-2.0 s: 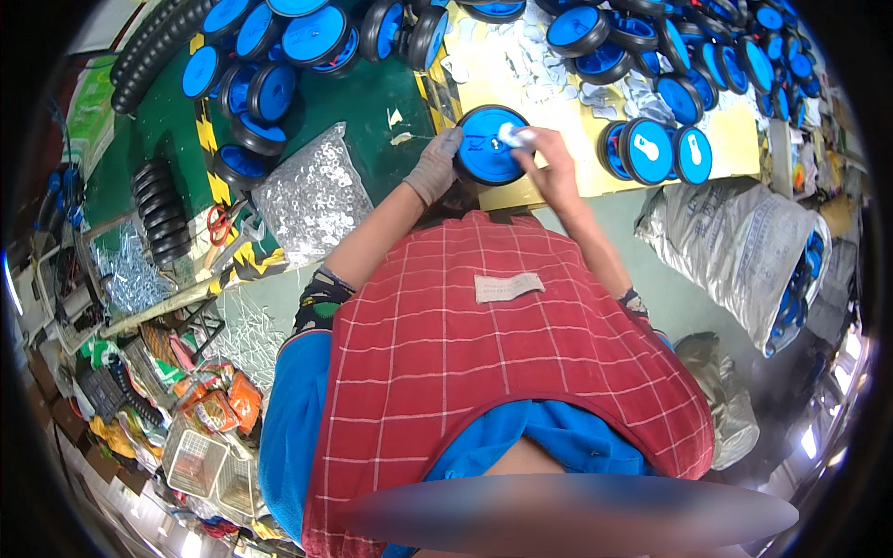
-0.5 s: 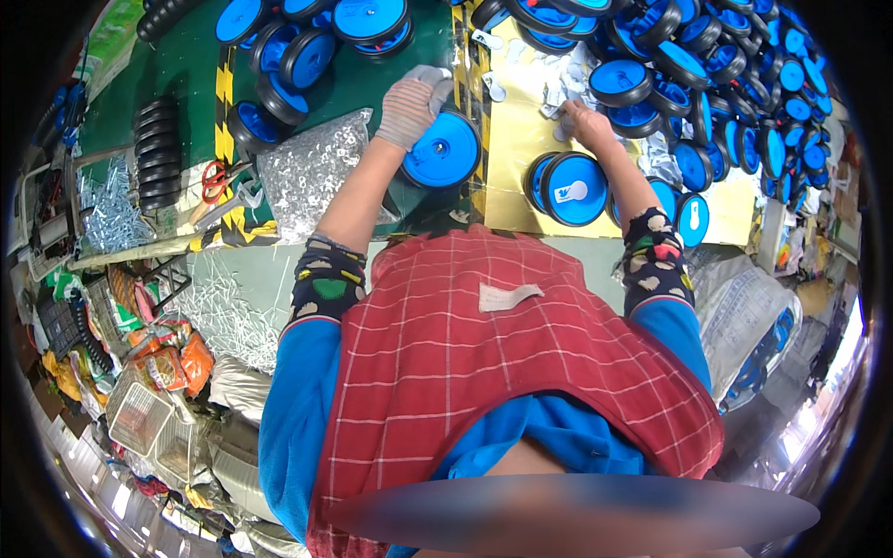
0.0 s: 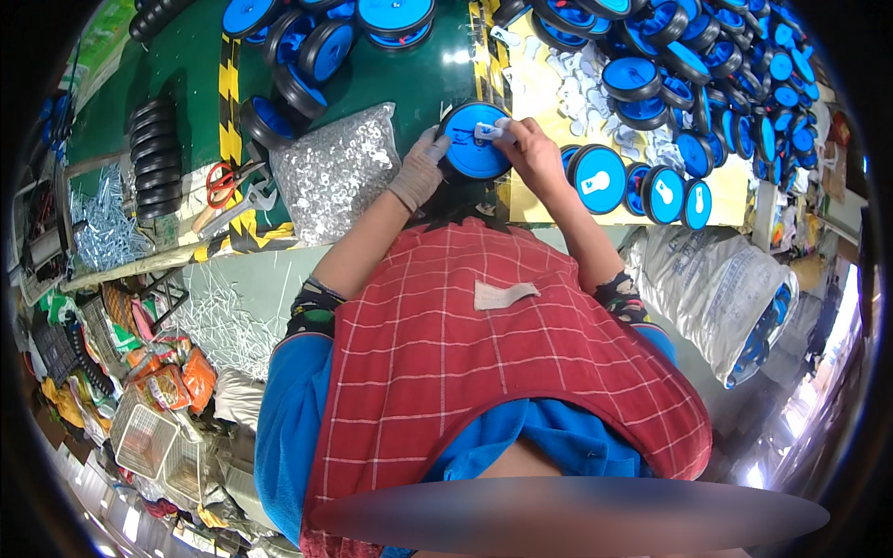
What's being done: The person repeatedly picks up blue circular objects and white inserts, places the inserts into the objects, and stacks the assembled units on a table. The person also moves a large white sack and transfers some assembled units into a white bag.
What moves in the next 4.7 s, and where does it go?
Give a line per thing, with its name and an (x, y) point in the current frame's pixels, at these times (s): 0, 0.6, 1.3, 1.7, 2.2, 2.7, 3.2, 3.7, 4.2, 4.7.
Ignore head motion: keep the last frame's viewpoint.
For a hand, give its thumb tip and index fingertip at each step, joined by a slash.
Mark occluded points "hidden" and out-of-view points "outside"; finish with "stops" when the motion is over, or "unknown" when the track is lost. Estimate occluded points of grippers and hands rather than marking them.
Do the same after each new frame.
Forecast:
blue double wheel with black tires: (476, 139) (470, 139) (473, 137) (466, 135) (451, 139) (466, 142) (464, 144) (543, 156) stops
blue double wheel with black tires: (283, 106) (283, 106) (283, 106) (283, 106) (283, 106) (283, 106) (283, 106) (274, 110) (428, 116) (444, 108)
white plastic insert: (490, 131) (471, 129) (463, 135) (463, 146) hidden hidden hidden hidden hidden hidden
white plastic insert: hidden hidden hidden (516, 76) (488, 124) (476, 148) (452, 139) (555, 150) stops
white plastic insert: hidden hidden hidden hidden hidden hidden hidden (502, 37) (510, 55) (472, 100)
left hand: (447, 152)/(444, 129) (458, 153)/(459, 137) (457, 134)/(448, 128) (461, 155)/(443, 139) (415, 181)/(414, 170) (457, 111)/(451, 108) (448, 140)/(438, 132) (320, 97)/(270, 102) (399, 137)/(387, 125) (421, 69)/(406, 66)
right hand: (500, 146)/(500, 126) (483, 146)/(478, 131) (466, 139)/(479, 95) (503, 88)/(507, 72) (498, 130)/(488, 111) (486, 163)/(488, 141) (457, 151)/(466, 102) (502, 51)/(508, 40) (503, 75)/(508, 51) (484, 117)/(479, 99)

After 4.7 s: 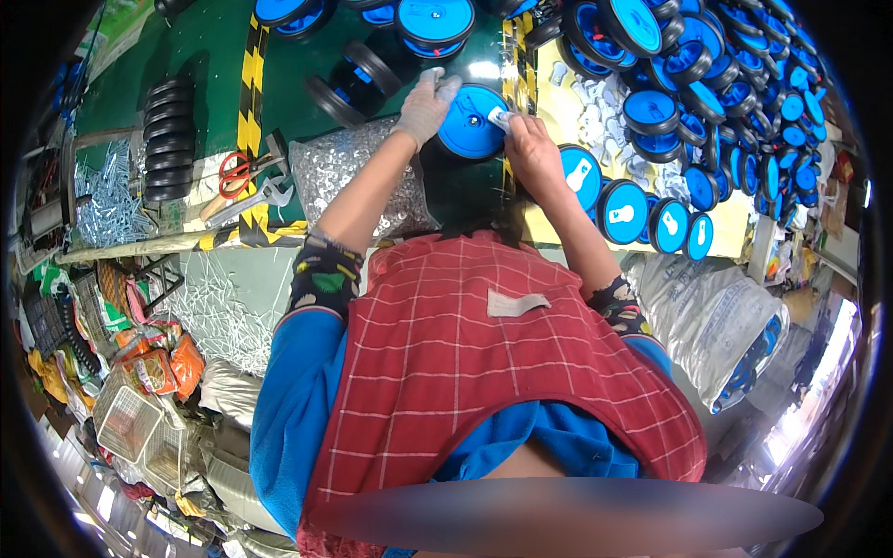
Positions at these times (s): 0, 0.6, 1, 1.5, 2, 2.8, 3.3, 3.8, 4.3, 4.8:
blue double wheel with black tires: (472, 123) (485, 137) (486, 136) (485, 137) (486, 135) (488, 139) (482, 122) (476, 147) stops
white plastic insert: (502, 120) (482, 134) (478, 135) (476, 137) (479, 117) (472, 121) hidden hidden hidden hidden
white plastic insert: hidden hidden hidden hidden hidden hidden (576, 85) (550, 151) (518, 225) (489, 144)
left hand: (455, 82)/(438, 77) (472, 129)/(462, 123) (470, 129)/(457, 124) (471, 136)/(450, 129) (471, 136)/(461, 130) (482, 138)/(458, 125) (477, 176)/(481, 155) (450, 185)/(455, 170) (436, 144)/(432, 138) (449, 143)/(438, 128)
right hand: (512, 137)/(510, 120) (483, 139)/(490, 106) (490, 122)/(488, 93) (550, 82)/(544, 69) (482, 133)/(479, 108) (484, 126)/(475, 112) (563, 98)/(555, 87) (520, 235)/(503, 228) (522, 245)/(512, 233) (492, 154)/(494, 137)

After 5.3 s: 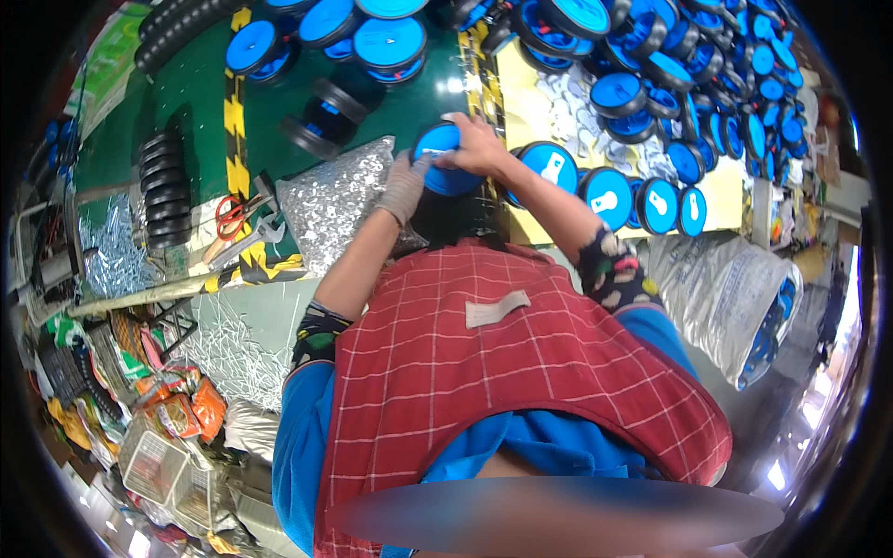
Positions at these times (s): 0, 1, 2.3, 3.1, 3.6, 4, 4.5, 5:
blue double wheel with black tires: (448, 159) (477, 206) stops
blue double wheel with black tires: (325, 119) (316, 121) (451, 104) (439, 99) (436, 111) (441, 120) (437, 127) (430, 156)
white plastic insert: (438, 153) (472, 206) stops
white plastic insert: hidden (561, 102) (448, 108) hidden hidden hidden hidden hidden
white plastic insert: hidden hidden hidden (579, 73) (528, 89) (431, 118) (428, 126) (422, 154)
left hand: (429, 154)/(419, 152) (357, 106)/(308, 113) (436, 118)/(428, 102) (430, 155)/(436, 133) (438, 113)/(430, 90) (420, 107)/(416, 104) (422, 124)/(409, 120) (381, 73)/(353, 63)
right hand: (439, 162)/(448, 118) (562, 111)/(554, 102) (460, 120)/(455, 108) (558, 89)/(553, 80) (531, 102)/(534, 86) (448, 133)/(451, 116) (433, 131)/(447, 89) (522, 117)/(522, 104)

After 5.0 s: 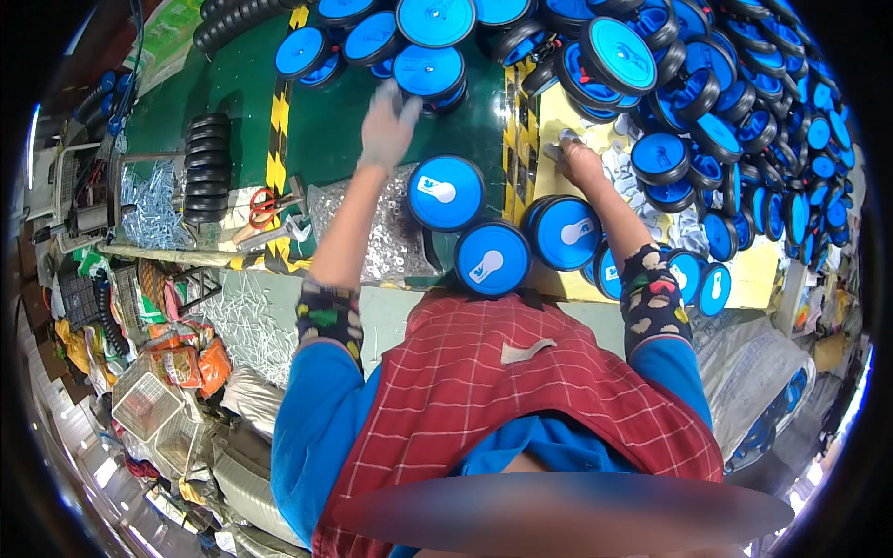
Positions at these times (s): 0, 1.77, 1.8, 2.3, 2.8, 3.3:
blue double wheel with black tires: (430, 74) (532, 147) (533, 147) (535, 132) (520, 132) (539, 145)
white plastic insert: (561, 145) (529, 140) (528, 139) hidden hidden hidden
white plastic insert: hidden hidden hidden hidden (597, 135) (551, 154)
left hand: (419, 102)/(396, 86) (523, 132)/(514, 132) (520, 133)/(510, 131) (496, 170)/(517, 149) (504, 179)/(503, 151) (514, 217)/(508, 196)
right hand: (562, 161)/(565, 148) (528, 143)/(559, 119) (526, 143)/(558, 118) (572, 148)/(575, 132) (586, 140)/(590, 125) (552, 158)/(555, 141)

